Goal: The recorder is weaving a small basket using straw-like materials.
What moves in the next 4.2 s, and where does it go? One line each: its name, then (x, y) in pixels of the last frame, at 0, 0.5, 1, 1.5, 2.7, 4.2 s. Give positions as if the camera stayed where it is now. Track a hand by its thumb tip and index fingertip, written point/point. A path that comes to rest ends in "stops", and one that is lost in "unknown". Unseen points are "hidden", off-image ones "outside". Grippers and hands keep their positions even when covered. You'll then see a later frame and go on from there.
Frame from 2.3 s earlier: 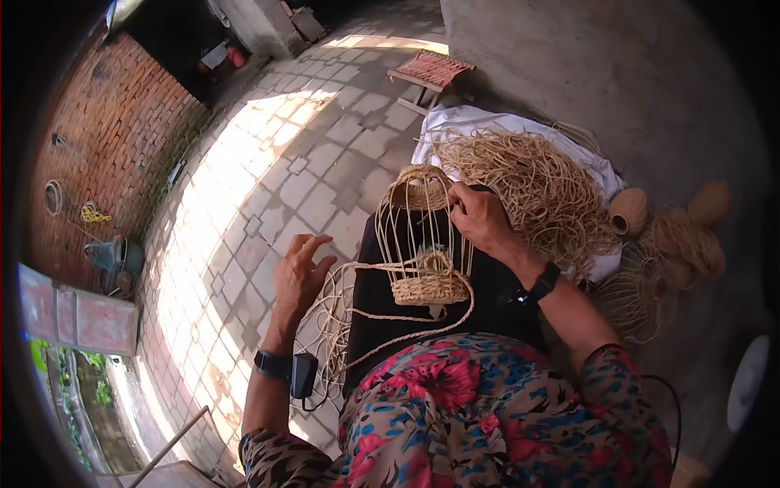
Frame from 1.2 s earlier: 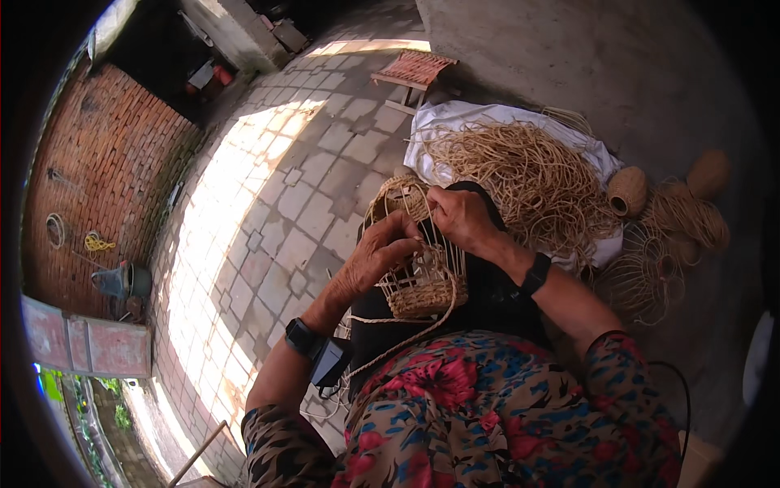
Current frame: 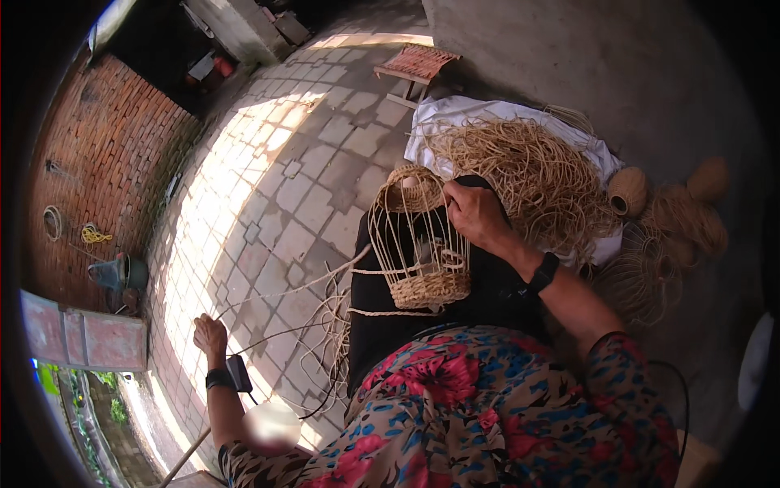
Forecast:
twisted straw weaving strand: (290, 290) (386, 277) (333, 286) (377, 271) (343, 224) (358, 220)
left hand: (212, 322)/(207, 322) (363, 285)/(361, 275) (291, 295)/(290, 307) (345, 263)/(349, 279) (390, 244)/(385, 249) (391, 237)/(395, 237)
right hand: (452, 201)/(451, 199) (445, 202)/(444, 202) (443, 199)/(440, 198) (461, 208)/(461, 201) (460, 210)/(456, 200) (441, 217)/(432, 199)

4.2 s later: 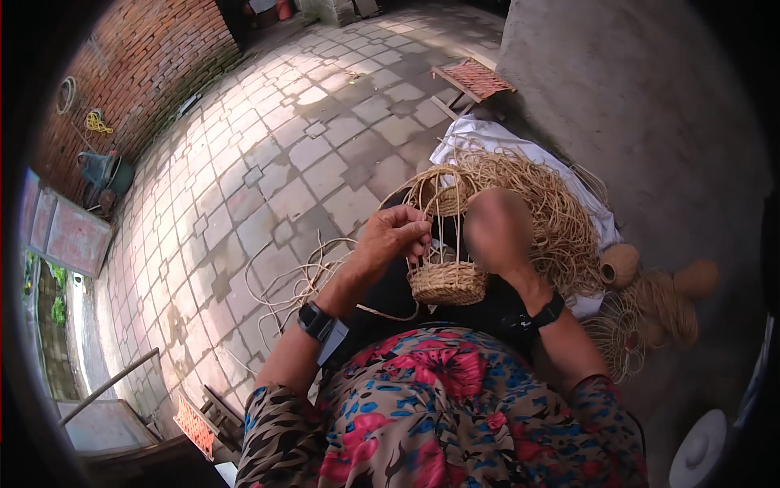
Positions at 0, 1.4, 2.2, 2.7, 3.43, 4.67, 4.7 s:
twisted straw weaving strand: (400, 195) (424, 176) (396, 196) (283, 245) (348, 289) (389, 228) (390, 224)
left hand: (426, 223)/(428, 225) (419, 208)/(419, 200) (355, 203)/(356, 180) (256, 272)/(255, 274) (421, 302)/(421, 295) (413, 240)/(415, 237) (420, 241)/(421, 238)
right hand: (475, 223)/(474, 204) (440, 208)/(444, 188) (476, 218)/(478, 196) (481, 213)/(486, 191) stops

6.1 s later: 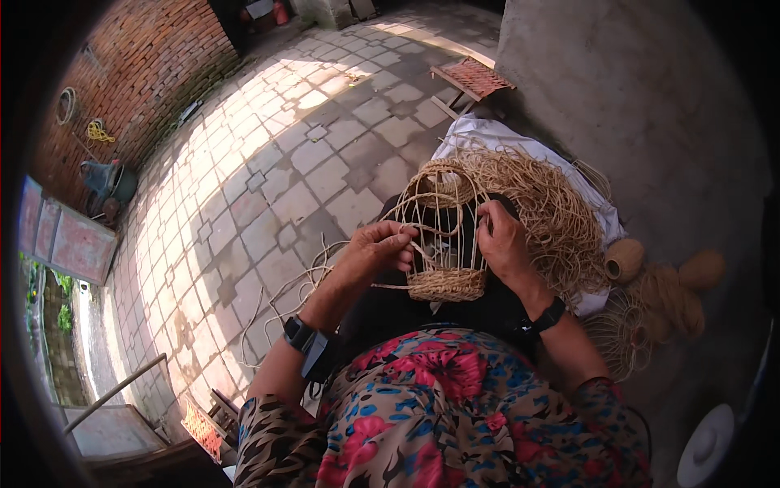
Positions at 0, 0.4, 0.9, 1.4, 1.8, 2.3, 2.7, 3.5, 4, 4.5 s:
twisted straw weaving strand: (436, 231) (453, 235) (383, 255) (450, 235) (359, 201) (415, 196) (338, 235) (397, 211) (357, 211) (387, 218)
left hand: (405, 233)/(414, 233) (427, 232)/(432, 223) (330, 271)/(322, 264) (416, 254)/(417, 249) (331, 231)/(333, 234) (426, 231)/(431, 222) (270, 276)/(268, 270) (342, 234)/(343, 235) (346, 249)/(346, 247) (385, 254)/(384, 256)
right hand: (484, 218)/(482, 211) (482, 222)/(482, 214) (482, 221)/(484, 213) (479, 220)/(481, 196) (472, 242)/(477, 205) (478, 250)/(483, 217) (476, 249)/(481, 217) (481, 214)/(480, 193) (480, 216)/(477, 201) (483, 219)/(480, 209)

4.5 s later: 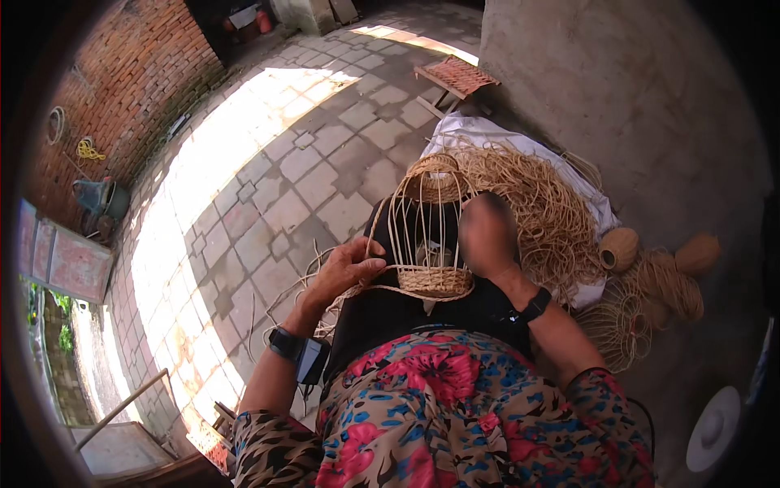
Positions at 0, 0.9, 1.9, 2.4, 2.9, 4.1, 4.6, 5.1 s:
twisted straw weaving strand: (377, 221) (405, 187) (431, 196) (365, 208) (373, 271) (380, 272) (417, 259) (371, 195)
left hand: (377, 257)/(376, 259) (405, 231)/(401, 216) (416, 231)/(420, 221) (318, 232)/(322, 215) (273, 258)/(271, 246) (352, 263)/(350, 278) (400, 235)/(396, 238) (414, 230)/(414, 217)
right hand: (473, 217)/(469, 207) (486, 220)/(485, 216) (493, 215)/(497, 204) (475, 221)/(478, 197) (469, 216)/(472, 196) (480, 219)/(479, 208) (485, 219)/(482, 213) (483, 219)/(480, 215)

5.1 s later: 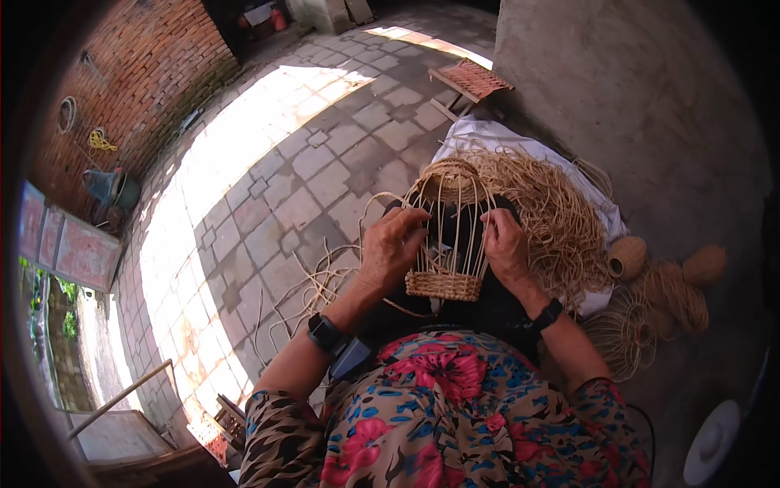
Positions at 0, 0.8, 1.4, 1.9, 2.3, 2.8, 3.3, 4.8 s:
twisted straw weaving strand: (380, 196) (407, 232) (428, 194) (450, 212) (347, 233) (372, 197) (375, 193) (281, 226)
left hand: (422, 232)/(422, 219) (389, 266)/(386, 263) (416, 229)/(420, 225) (421, 247)/(425, 223) (276, 265)/(278, 267) (400, 226)/(403, 226) (420, 228)/(416, 214) (311, 261)/(306, 255)
right hand: (491, 223)/(488, 218) (492, 223)/(491, 220) (494, 224)/(497, 212) (466, 218)/(473, 188) (475, 226)/(482, 197) (477, 225)/(483, 196) (481, 228)/(488, 200) (454, 209)/(456, 186)

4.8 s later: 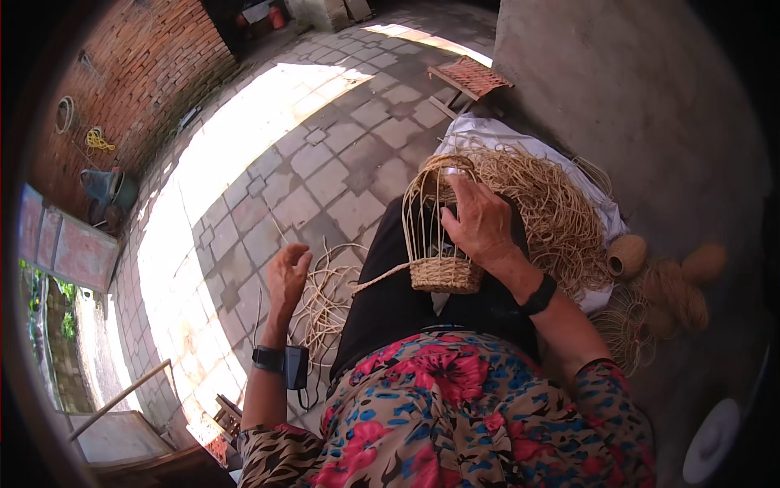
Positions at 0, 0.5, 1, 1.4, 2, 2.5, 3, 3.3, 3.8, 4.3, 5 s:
twisted straw weaving strand: (278, 226) (406, 261) (387, 214) (399, 214) (424, 209) (428, 202) (448, 217) (432, 231) (413, 246) (305, 235) (353, 208)
left hand: (308, 261)/(304, 254) (386, 260)/(396, 268) (429, 238)/(424, 233) (429, 241)/(429, 239) (410, 252)/(419, 237) (399, 220)/(406, 216) (426, 227)/(436, 214) (392, 252)/(388, 235) (381, 248)/(380, 234) (218, 262)/(216, 263) (278, 231)/(276, 230)
right hand: (453, 207)/(455, 184) (481, 217)/(478, 200) (486, 223)/(486, 207) (484, 222)/(483, 208) (488, 222)/(487, 212) (489, 222)/(486, 216) (479, 221)/(489, 193) (483, 219)/(487, 189) (484, 219)/(489, 194) (485, 223)/(491, 197) (486, 222)/(493, 200)

